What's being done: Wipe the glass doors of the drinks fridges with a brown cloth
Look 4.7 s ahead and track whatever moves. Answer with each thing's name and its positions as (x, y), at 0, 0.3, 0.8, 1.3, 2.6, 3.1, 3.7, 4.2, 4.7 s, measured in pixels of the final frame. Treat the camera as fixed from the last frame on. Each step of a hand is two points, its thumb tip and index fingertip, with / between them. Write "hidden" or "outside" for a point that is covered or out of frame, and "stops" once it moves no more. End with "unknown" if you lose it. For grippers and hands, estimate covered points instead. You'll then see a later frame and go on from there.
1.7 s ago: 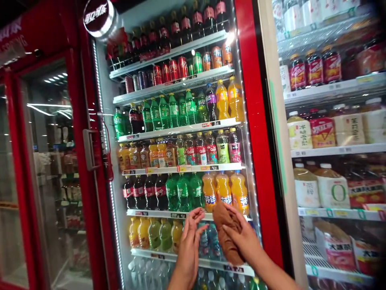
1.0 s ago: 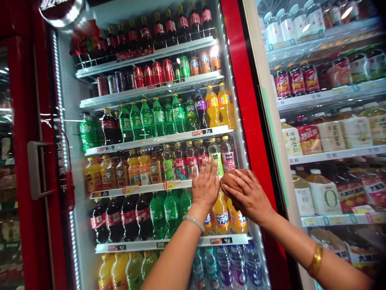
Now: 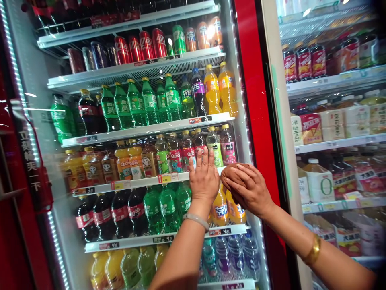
brown cloth: (235, 180) (232, 161) (226, 158) (232, 160) (207, 170) (209, 180) (216, 196) (213, 201) (216, 205)
left hand: (213, 168)/(212, 150) (214, 168)/(212, 150) (214, 168)/(212, 151) (208, 171)/(211, 154) (195, 171)/(193, 154) (195, 181)/(195, 163) (195, 190)/(194, 173) (195, 200)/(194, 184) (195, 200)/(193, 184)
right hand: (233, 184)/(226, 177) (227, 167)/(224, 156) (223, 162)/(221, 151) (228, 164)/(221, 155) (205, 175)/(199, 168) (208, 184)/(202, 178) (212, 200)/(206, 194) (210, 204)/(203, 199) (211, 208)/(204, 202)

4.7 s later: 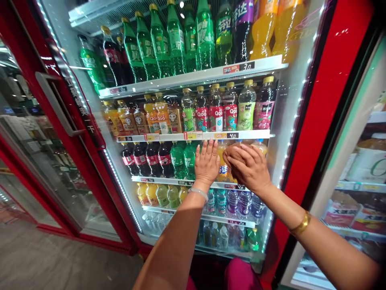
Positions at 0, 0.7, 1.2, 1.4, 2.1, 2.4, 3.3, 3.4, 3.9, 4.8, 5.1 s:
brown cloth: (237, 161) (232, 156) (234, 158) (240, 172) (244, 158) (237, 172) (236, 167) (242, 176) (234, 179) (227, 184) (231, 179)
left hand: (215, 156)/(216, 141) (215, 156)/(216, 141) (215, 157)/(216, 141) (215, 158)/(215, 142) (213, 158)/(214, 143) (213, 159)/(214, 144) (214, 162)/(213, 147) (215, 164)/(214, 149) (215, 164)/(214, 150) (215, 169)/(216, 155) (216, 170)/(216, 157)
right hand: (232, 164)/(226, 157) (228, 160)/(225, 151) (231, 164)/(228, 154) (237, 175)/(232, 168) (241, 163)/(238, 153) (237, 175)/(230, 168) (233, 172)/(231, 164) (239, 179)/(235, 172) (231, 182)/(227, 176) (225, 188)/(222, 180) (229, 186)/(224, 178)

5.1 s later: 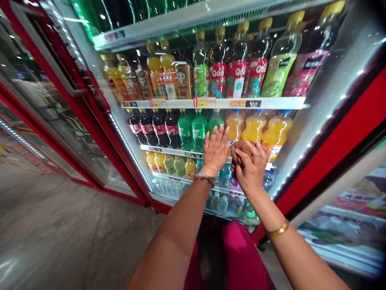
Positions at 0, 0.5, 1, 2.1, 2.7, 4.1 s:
brown cloth: (242, 155) (241, 157) (239, 158) (230, 169) (238, 177) (277, 175)
left hand: (225, 145)/(228, 130) (223, 152)/(225, 138) (222, 159)/(224, 145) (221, 167)/(221, 155) (222, 168)/(221, 156) (258, 181)/(260, 166)
right hand: (238, 162)/(235, 154) (238, 164)/(234, 156) (237, 165)/(233, 157) (229, 175)/(225, 169) (237, 181)/(233, 174) (275, 181)/(270, 172)

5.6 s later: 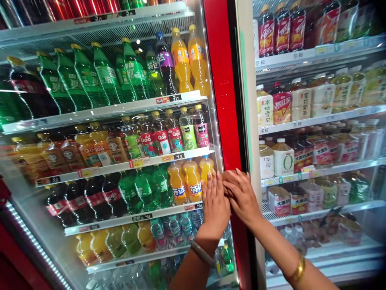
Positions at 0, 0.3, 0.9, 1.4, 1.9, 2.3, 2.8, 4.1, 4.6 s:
brown cloth: (230, 183) (227, 160) (211, 151) (183, 145) (165, 132) (166, 137) (166, 135) (115, 142) (115, 138)
left hand: (220, 194)/(218, 174) (208, 175)/(205, 152) (188, 154)/(185, 133) (167, 149)/(165, 129) (150, 136)/(148, 118) (150, 136)/(148, 119) (149, 138)/(146, 119) (73, 144)/(100, 122) (125, 141)/(112, 124)
right hand: (230, 190)/(223, 182) (229, 167)/(221, 157) (201, 156)/(195, 145) (179, 153)/(173, 141) (160, 140)/(150, 129) (155, 140)/(150, 130) (156, 140)/(150, 132) (111, 139)/(115, 118) (121, 128)/(109, 115)

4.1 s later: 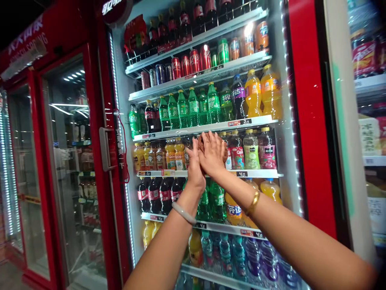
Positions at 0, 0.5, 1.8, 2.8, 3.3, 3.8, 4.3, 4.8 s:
brown cloth: (203, 151) (199, 148) (192, 152) (185, 144) (180, 146) (190, 146) (179, 140) (180, 140)
left hand: (189, 150)/(198, 136) (204, 151)/(200, 138) (197, 157)/(197, 148) (192, 147)/(191, 139) (186, 149)/(185, 140) (198, 150)/(197, 143) (188, 150)/(186, 140) (185, 146)/(186, 135)
right hand: (199, 148)/(202, 134) (207, 142)/(199, 131) (204, 147)/(196, 131) (204, 147)/(198, 131) (205, 148)/(199, 132) (204, 149)/(200, 133) (203, 149)/(200, 135) (196, 141)/(193, 126)

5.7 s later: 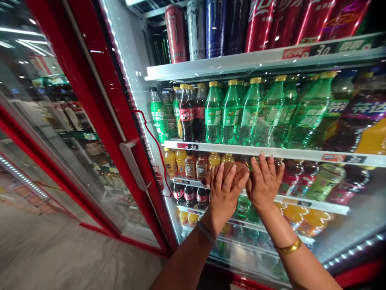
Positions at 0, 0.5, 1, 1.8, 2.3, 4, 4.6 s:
brown cloth: (232, 173) (229, 176) (223, 174) (208, 169) (195, 165) (186, 170) (197, 176)
left hand: (231, 182)/(243, 173) (236, 185)/(246, 176) (229, 182)/(238, 176) (212, 178)/(217, 171) (205, 172)/(206, 163) (198, 179)/(196, 169) (202, 184)/(203, 175)
right hand: (249, 174)/(254, 160) (247, 177)/(251, 163) (248, 178)/(251, 164) (227, 174)/(233, 159) (225, 174)/(229, 160) (222, 177)/(226, 163) (221, 177)/(226, 164)

